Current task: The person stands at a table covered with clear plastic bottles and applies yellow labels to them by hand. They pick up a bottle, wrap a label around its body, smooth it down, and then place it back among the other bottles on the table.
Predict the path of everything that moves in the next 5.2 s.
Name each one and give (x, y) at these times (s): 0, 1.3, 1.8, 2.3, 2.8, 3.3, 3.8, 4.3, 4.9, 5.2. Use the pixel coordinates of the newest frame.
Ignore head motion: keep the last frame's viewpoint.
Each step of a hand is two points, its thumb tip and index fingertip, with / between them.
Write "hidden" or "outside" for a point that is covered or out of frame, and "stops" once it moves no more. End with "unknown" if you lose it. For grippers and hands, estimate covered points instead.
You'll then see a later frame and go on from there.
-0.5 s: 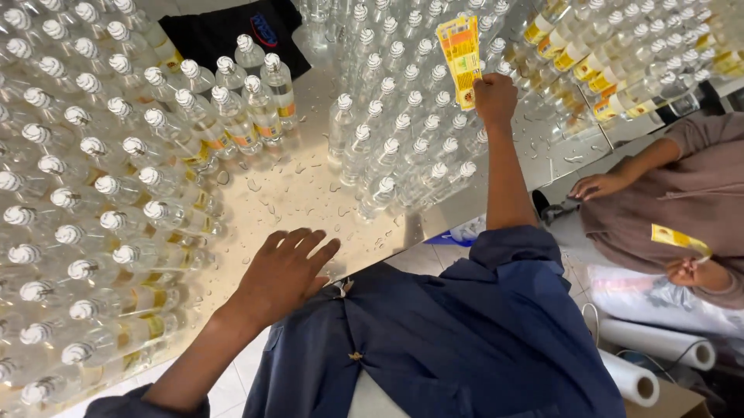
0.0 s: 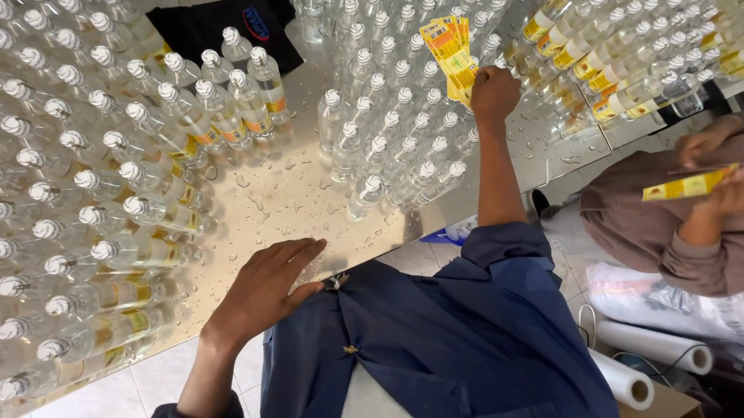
yellow label: hidden (231, 264) (167, 258) (185, 326) (201, 286) (195, 305) (211, 302) (217, 323) (221, 326) (225, 332)
left hand: (320, 286)/(322, 245) (232, 279)/(235, 286) (168, 313)/(178, 320) (164, 281)/(163, 293) (161, 290)/(167, 284) (178, 276)/(179, 268) (197, 281)/(183, 287) (185, 289)/(195, 286) (181, 306)/(189, 302) (183, 310)/(189, 314)
right hand: (483, 71)/(479, 83) (261, 269)/(265, 266) (221, 315)/(229, 320) (212, 268)/(216, 257) (228, 285)/(221, 270) (210, 287)/(207, 271) (219, 272)/(224, 276) (227, 276)/(224, 285) (237, 301)/(245, 295) (238, 299)/(246, 294)

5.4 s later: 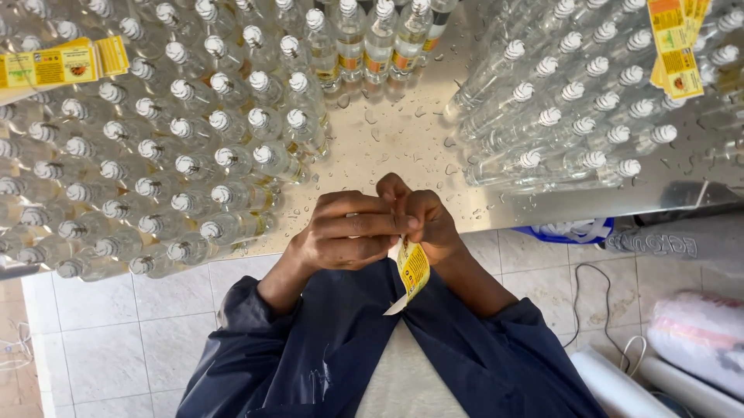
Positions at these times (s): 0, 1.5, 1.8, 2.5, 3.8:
yellow label: (410, 272) (514, 277) (444, 249) (407, 249) (392, 218)
clear plastic bottle: (498, 168) (481, 197) (408, 170) (363, 172) (362, 168)
left hand: (385, 230)/(387, 236) (453, 201)/(464, 175) (366, 199)/(389, 163) (319, 209)/(341, 164) (368, 226)/(343, 169)
right hand: (414, 234)/(414, 230) (495, 244)/(487, 245) (410, 221)/(404, 204) (372, 227)/(365, 215) (433, 137)/(436, 121)

